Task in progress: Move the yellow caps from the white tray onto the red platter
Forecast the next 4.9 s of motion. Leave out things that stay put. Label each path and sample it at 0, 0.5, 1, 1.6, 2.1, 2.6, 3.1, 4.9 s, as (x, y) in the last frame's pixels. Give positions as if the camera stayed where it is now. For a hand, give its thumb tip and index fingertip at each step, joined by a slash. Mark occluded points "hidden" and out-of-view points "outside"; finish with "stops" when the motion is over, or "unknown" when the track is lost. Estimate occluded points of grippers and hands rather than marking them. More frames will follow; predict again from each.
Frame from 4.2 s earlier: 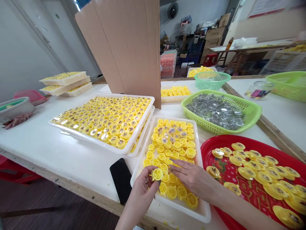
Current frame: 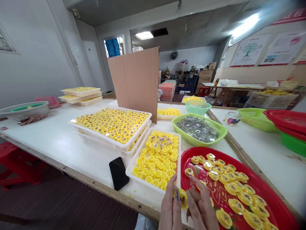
yellow cap: (183, 199) (202, 184) hidden hidden hidden hidden hidden hidden
left hand: (174, 196)/(171, 179) (184, 186)/(183, 177) (150, 149)/(151, 146) (144, 151)/(146, 152) (145, 162)/(147, 159) (145, 157)/(147, 155) (151, 159)/(151, 156) (189, 184)/(185, 172)
right hand: (188, 192)/(190, 178) (205, 182)/(203, 180) (204, 171)/(200, 170) (161, 147)/(157, 143) (165, 146)/(162, 142) (163, 148)/(158, 145) (166, 140)/(164, 140) (187, 169)/(186, 171)

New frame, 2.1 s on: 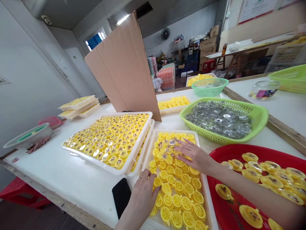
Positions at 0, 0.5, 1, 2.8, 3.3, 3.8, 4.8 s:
yellow cap: hidden hidden hidden (221, 220) (229, 224) (237, 227) (247, 213)
left hand: (156, 185)/(157, 178) (154, 177)/(156, 172) (163, 178)/(163, 172) outside/(224, 212) unknown
right hand: (178, 156)/(173, 151) (177, 159)/(168, 157) (178, 150)/(176, 149) (231, 220)/(228, 216) unknown

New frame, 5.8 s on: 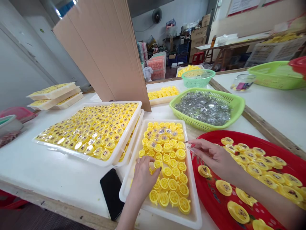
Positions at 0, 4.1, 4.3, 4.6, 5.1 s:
yellow cap: hidden (220, 198) (221, 181) stops
left hand: (157, 167)/(155, 163) (167, 175)/(168, 167) stops
right hand: (192, 148)/(187, 144) (234, 196)/(217, 187) (216, 175)/(208, 171) (182, 138)/(171, 133) (204, 116)/(206, 110)

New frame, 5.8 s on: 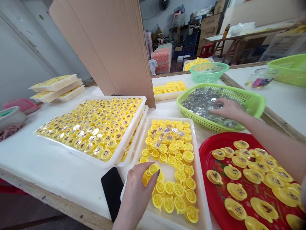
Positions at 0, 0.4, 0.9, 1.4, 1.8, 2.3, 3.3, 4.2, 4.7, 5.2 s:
yellow cap: (154, 169) (148, 179) (149, 182) (177, 194) (197, 207) (201, 206) (210, 226) (228, 198) (230, 196) (230, 196)
handful of clear printed lids: (218, 105) (168, 152) (165, 170) stops
left hand: (154, 173)/(154, 164) (150, 181)/(148, 173) (152, 182)/(152, 172) (185, 200)/(183, 185) (202, 214)/(199, 197) (200, 212)/(203, 194) (207, 229)/(196, 202) (180, 198)/(183, 189) (164, 189)/(169, 185) (168, 191)/(168, 181)
right hand: (215, 101)/(214, 106) (165, 156)/(164, 144) (176, 155)/(167, 144) (197, 191)/(191, 191) (202, 195)/(200, 193) (210, 216)/(199, 203) outside/(201, 213) (227, 197)/(226, 189) (192, 196)/(190, 192) (195, 197)/(191, 194)

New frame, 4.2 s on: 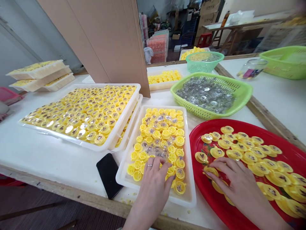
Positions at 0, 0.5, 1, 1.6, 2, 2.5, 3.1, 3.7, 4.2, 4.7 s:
yellow cap: hidden hidden hidden hidden hidden (170, 175) (176, 175) (188, 181) (190, 183) (191, 185)
left hand: (170, 175)/(173, 168) (156, 169)/(161, 166) (159, 171)/(160, 163) (160, 167)/(159, 162) (161, 163)/(161, 155) (176, 179)/(168, 171) (191, 183)/(176, 169) (191, 183)/(189, 175) unknown
right hand: (210, 172)/(210, 167) (180, 173)/(179, 170) (183, 174)/(180, 172) (184, 176)/(175, 171) (181, 173)/(172, 173) (191, 170)/(188, 173) (193, 175)/(193, 177) (195, 182)/(192, 186) unknown

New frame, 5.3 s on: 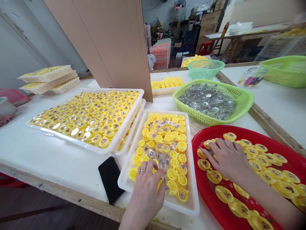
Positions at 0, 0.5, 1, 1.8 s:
left hand: (160, 179)/(166, 175) (162, 182)/(168, 184) (167, 179)/(173, 180) (170, 171)/(168, 165)
right hand: (206, 151)/(210, 149) (198, 171)/(198, 170) (193, 187)/(177, 180) (210, 174)/(203, 166)

